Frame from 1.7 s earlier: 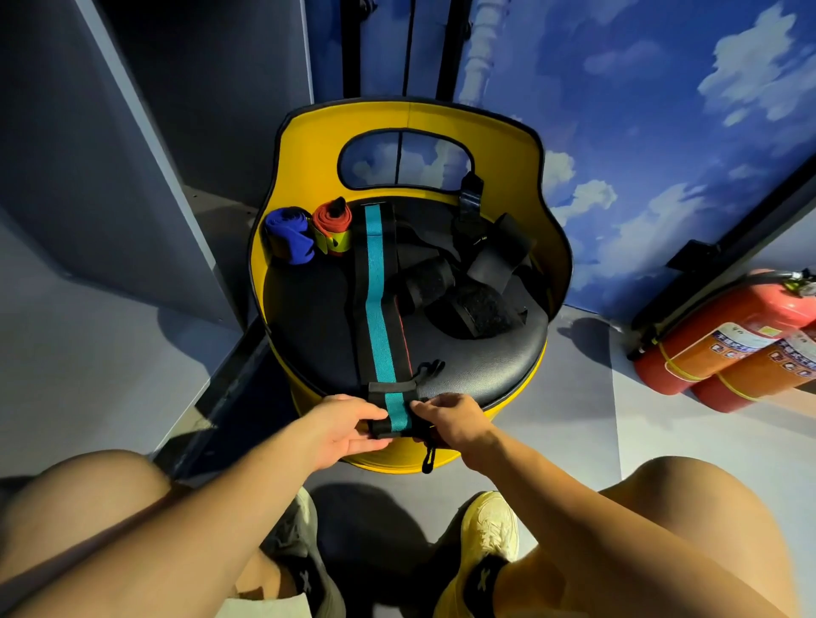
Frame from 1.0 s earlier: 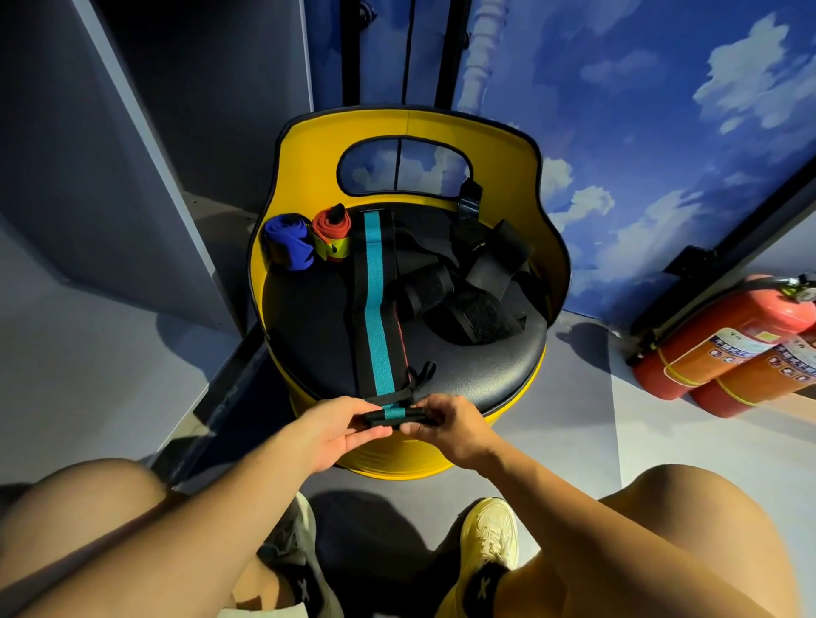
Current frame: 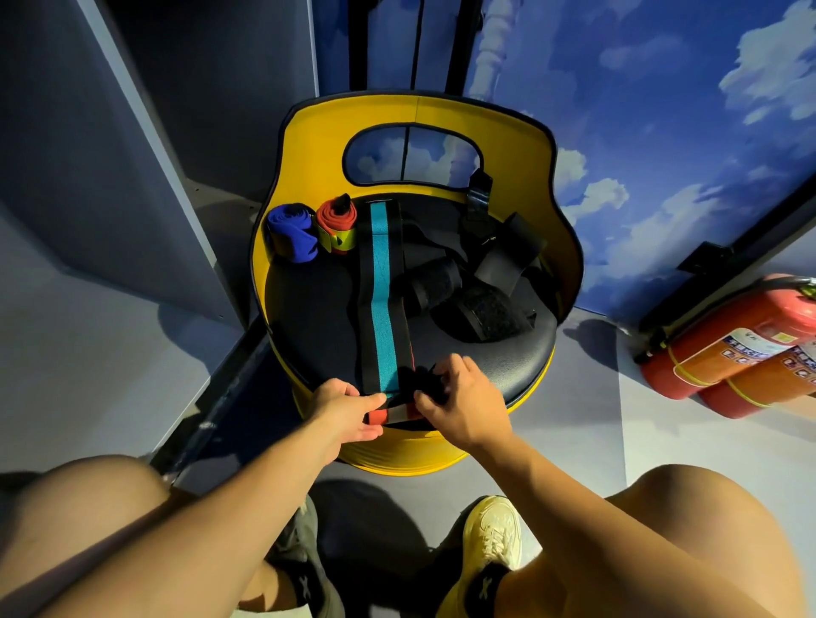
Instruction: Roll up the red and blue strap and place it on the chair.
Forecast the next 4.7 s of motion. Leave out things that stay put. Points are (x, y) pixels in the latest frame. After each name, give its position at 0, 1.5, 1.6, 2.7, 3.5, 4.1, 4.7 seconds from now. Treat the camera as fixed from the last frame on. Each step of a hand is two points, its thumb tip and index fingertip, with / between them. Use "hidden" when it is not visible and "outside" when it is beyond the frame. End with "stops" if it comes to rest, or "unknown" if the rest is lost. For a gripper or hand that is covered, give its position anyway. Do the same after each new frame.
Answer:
red and black strap with blue stripe: (386, 342) (385, 327) (385, 326) (380, 310) (380, 310) (381, 299) (382, 300)
left hand: (383, 400)/(362, 396) (376, 376)/(374, 365) (379, 372)/(375, 363) (369, 351)/(363, 342) (366, 356)/(357, 335) (362, 327)/(348, 324) (361, 332)/(350, 320)
right hand: (418, 392)/(437, 376) (406, 377)/(407, 366) (405, 374)/(407, 363) (403, 351)/(406, 339) (406, 361)/(402, 343) (400, 327)/(410, 312) (403, 329)/(412, 323)

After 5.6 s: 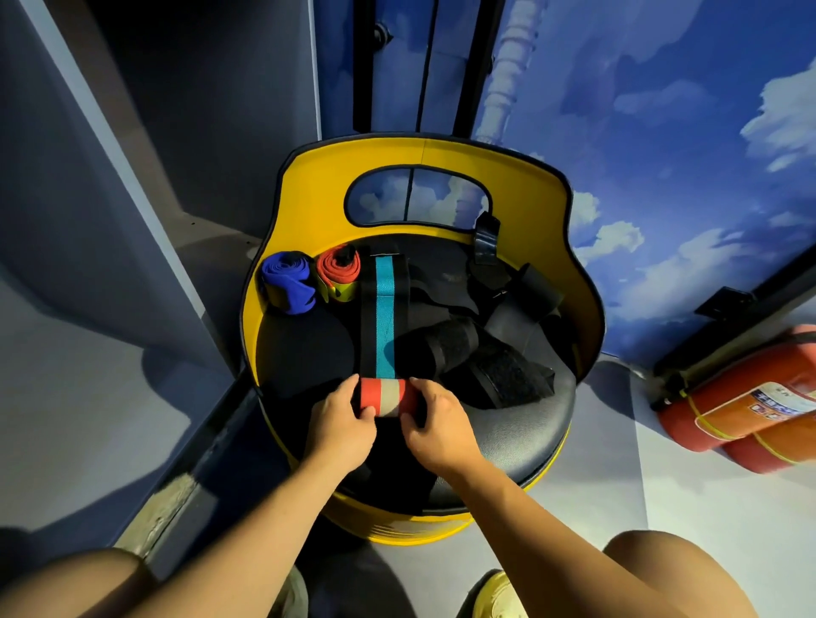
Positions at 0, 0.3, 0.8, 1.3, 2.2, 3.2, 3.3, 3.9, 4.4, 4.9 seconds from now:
red and black strap with blue stripe: (386, 359) (384, 374) (386, 366) (390, 371) (388, 369) (392, 364) (392, 364) (390, 366) (398, 349) (400, 349)
bunch of black straps: (493, 338) (493, 338) (493, 338) (493, 338) (493, 338) (493, 338) (493, 338) (505, 332) (511, 323) (516, 321)
left hand: (371, 407)/(358, 376) (362, 419)/(353, 397) (366, 376)/(354, 374) (372, 414)/(363, 386) (369, 377)/(359, 373) (384, 383)/(371, 369) (384, 384)/(371, 370) (378, 386)/(365, 369) (388, 374)/(377, 358) (391, 375)/(382, 358)
right hand: (405, 414)/(408, 384) (399, 428)/(408, 394) (401, 380)/(409, 377) (416, 420)/(416, 385) (412, 375)/(417, 384) (431, 391)/(436, 371) (451, 383)/(449, 376) (452, 397)/(455, 350) (475, 369)/(477, 339) (483, 356)/(486, 338)

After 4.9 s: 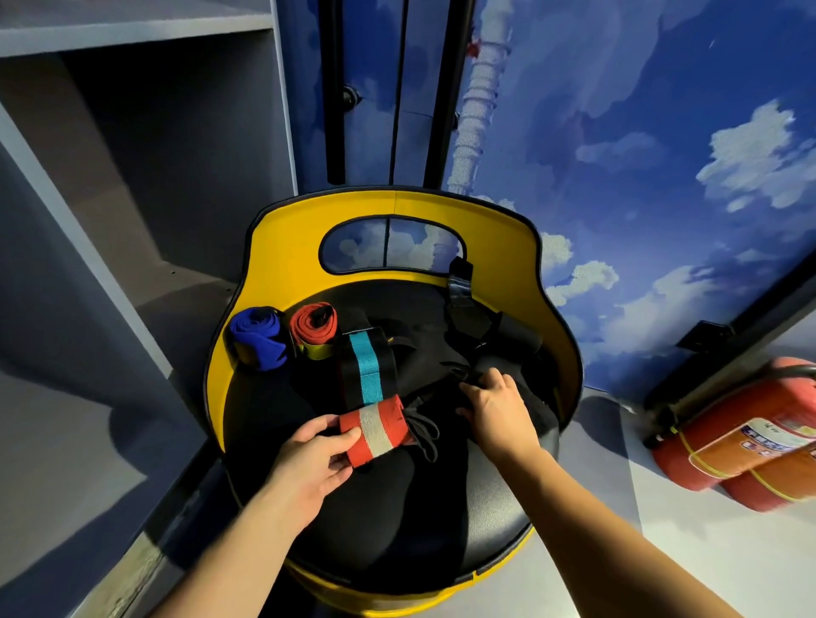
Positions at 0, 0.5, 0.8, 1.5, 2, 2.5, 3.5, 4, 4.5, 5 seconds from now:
red and black strap with blue stripe: (371, 408) (368, 413) (363, 417) (371, 433) (370, 431) (368, 410) (390, 416) (374, 427) (370, 445) (366, 462)
rolled red strap with yellow tab: (314, 330) (314, 330) (314, 330) (314, 330) (314, 330) (314, 330) (315, 318) (311, 311) (300, 314) (300, 314)
left hand: (361, 437)/(353, 418) (352, 442)/(344, 421) (347, 448)/(335, 424) (356, 465)/(344, 441) (357, 454)/(346, 429) (346, 421)/(340, 406) (318, 334)/(314, 297) (316, 321)/(303, 279) (336, 415)/(327, 400) (346, 487)/(332, 460)
right hand: (459, 409)/(463, 389) (487, 403)/(485, 392) (490, 403)/(495, 376) (472, 386)/(485, 354) (373, 438)/(396, 442) (377, 425)/(388, 399) (399, 430)/(404, 413) (385, 441)/(392, 423) (376, 455)/(386, 440) (382, 474)/(394, 451)

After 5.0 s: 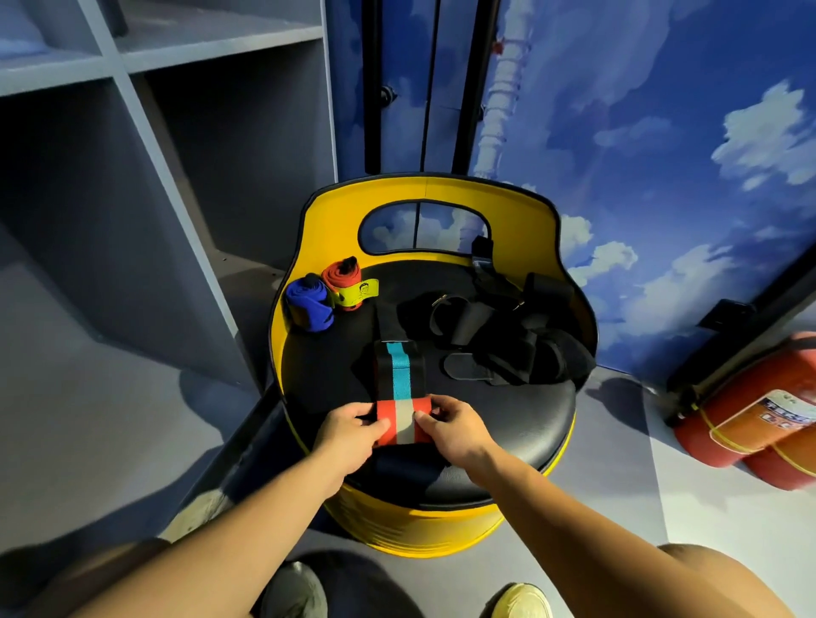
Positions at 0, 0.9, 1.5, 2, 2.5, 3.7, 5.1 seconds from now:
red and black strap with blue stripe: (403, 403) (402, 386) (407, 385) (404, 388) (401, 387) (424, 325) (425, 336)
left hand: (387, 420)/(374, 402) (382, 420)/(376, 392) (382, 374)/(378, 372) (384, 386)/(377, 373) (386, 364)/(377, 371) (405, 346)/(396, 302) (408, 349)/(406, 317)
right hand: (417, 411)/(426, 397) (421, 410)/(427, 385) (424, 366)/(435, 383) (421, 388)/(424, 375) (412, 367)/(426, 376) (445, 324)/(451, 295) (459, 259)/(458, 255)

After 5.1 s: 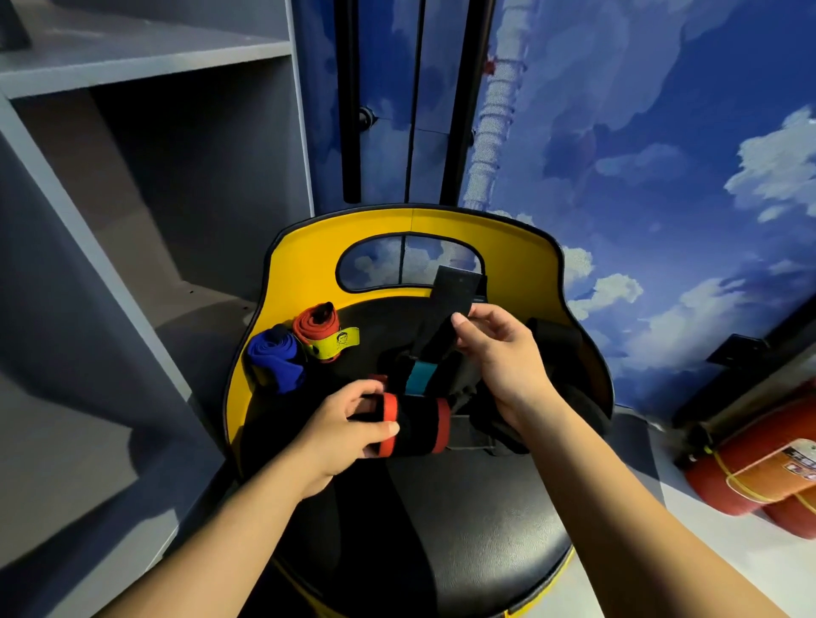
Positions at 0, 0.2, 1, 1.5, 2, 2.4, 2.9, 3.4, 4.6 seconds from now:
red and black strap with blue stripe: (414, 414) (403, 403) (381, 354) (403, 357) (404, 351) (422, 380) (413, 376) (422, 410) (376, 356)
left hand: (393, 427)/(391, 387) (383, 412)/(381, 375) (356, 357)/(357, 345) (377, 366)/(384, 360) (379, 363)/(380, 342) (400, 394)/(404, 350) (398, 379)/(386, 341) (408, 422)/(402, 365) (356, 356)/(349, 327)
right hand: (453, 320)/(452, 315) (435, 330)/(427, 327) (410, 376)/(420, 364) (424, 382)/(445, 373) (423, 383)/(409, 378) (424, 359)/(407, 370) (412, 385)/(404, 374) (444, 335)/(438, 330) (403, 388)/(438, 381)

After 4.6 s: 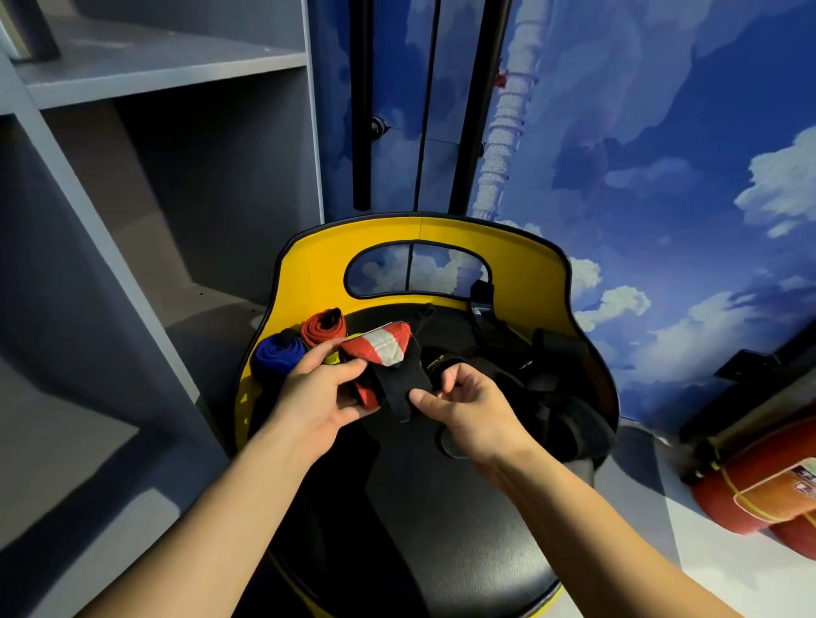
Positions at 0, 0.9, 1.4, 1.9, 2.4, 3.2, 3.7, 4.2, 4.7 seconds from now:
red and black strap with blue stripe: (383, 364) (412, 373) (417, 373) (406, 369) (413, 430) (403, 438) (404, 436) (399, 439) (395, 430)
left hand: (363, 364)/(357, 335) (389, 359)/(399, 367) (411, 389)/(404, 341) (403, 379)/(385, 341) (391, 456)/(389, 398) (396, 473)/(371, 425) (401, 464)/(377, 429) (392, 473)/(376, 443) (386, 466)/(365, 423)
right hand: (409, 397)/(444, 391) (418, 376)/(417, 362) (418, 384)/(424, 354) (414, 376)/(413, 372) (408, 472)/(423, 409) (402, 479)/(422, 432) (407, 466)/(415, 447) (414, 471)/(418, 454) (417, 465)/(421, 435)

